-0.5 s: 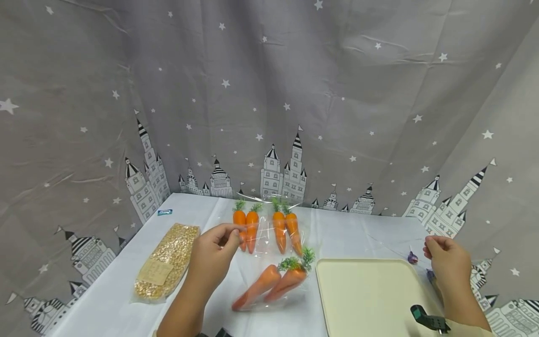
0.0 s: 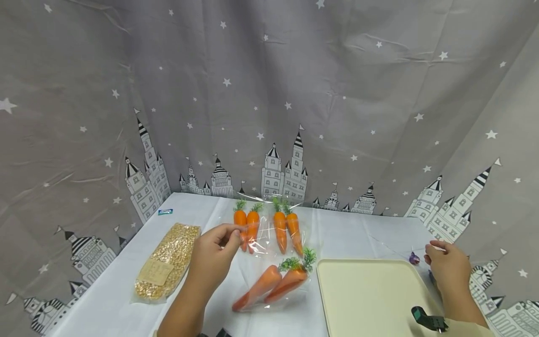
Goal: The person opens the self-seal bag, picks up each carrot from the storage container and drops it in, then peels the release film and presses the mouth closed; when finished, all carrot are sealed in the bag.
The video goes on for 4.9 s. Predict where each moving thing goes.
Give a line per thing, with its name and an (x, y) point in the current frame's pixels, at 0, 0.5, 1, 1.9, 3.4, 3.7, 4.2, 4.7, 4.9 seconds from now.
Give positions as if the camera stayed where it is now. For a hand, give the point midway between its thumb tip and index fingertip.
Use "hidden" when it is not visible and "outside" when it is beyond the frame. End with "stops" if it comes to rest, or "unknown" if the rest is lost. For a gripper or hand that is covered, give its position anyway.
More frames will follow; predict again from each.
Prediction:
clear self-seal bag with two carrots: (275, 274) (275, 274) (277, 274) (277, 274) (292, 264) (290, 275) stops
left hand: (232, 232) (232, 231) (234, 232) (235, 231) (242, 230) (241, 232) (240, 233) (240, 235) (241, 240)
right hand: (420, 242) (435, 239) (388, 232) (309, 240) (325, 232) (324, 235) (322, 235) (326, 240) (328, 242)

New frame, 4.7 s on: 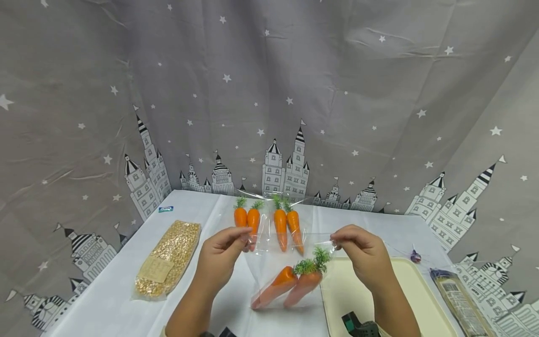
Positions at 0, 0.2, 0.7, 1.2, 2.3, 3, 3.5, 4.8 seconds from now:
left hand: (240, 233) (241, 238) (240, 247) (243, 243) (252, 246) (254, 250) (253, 252) (249, 252)
right hand: (326, 239) (329, 241) (333, 244) (329, 242) (329, 236) (266, 242) (255, 254) (316, 254)

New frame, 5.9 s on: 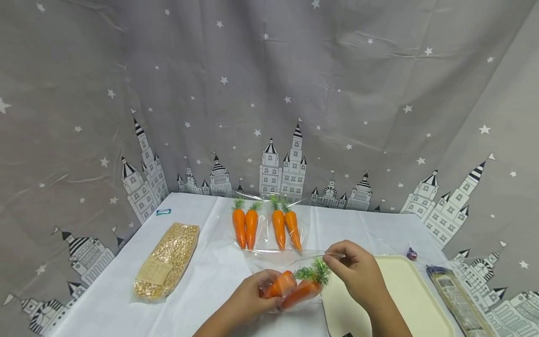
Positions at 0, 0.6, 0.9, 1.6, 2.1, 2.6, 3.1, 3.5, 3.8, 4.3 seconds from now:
clear self-seal bag with two carrots: (292, 283) (288, 272) (283, 268) (276, 272) (265, 278) (245, 272) (230, 271) (227, 272) stops
left hand: (274, 290) (268, 277) (265, 275) (262, 275) (252, 276) (230, 270) (212, 269) (205, 268) stops
right hand: (316, 255) (292, 270) (287, 277) (276, 279) (265, 284) (247, 281) (232, 283) (237, 281) (236, 287) (236, 289)

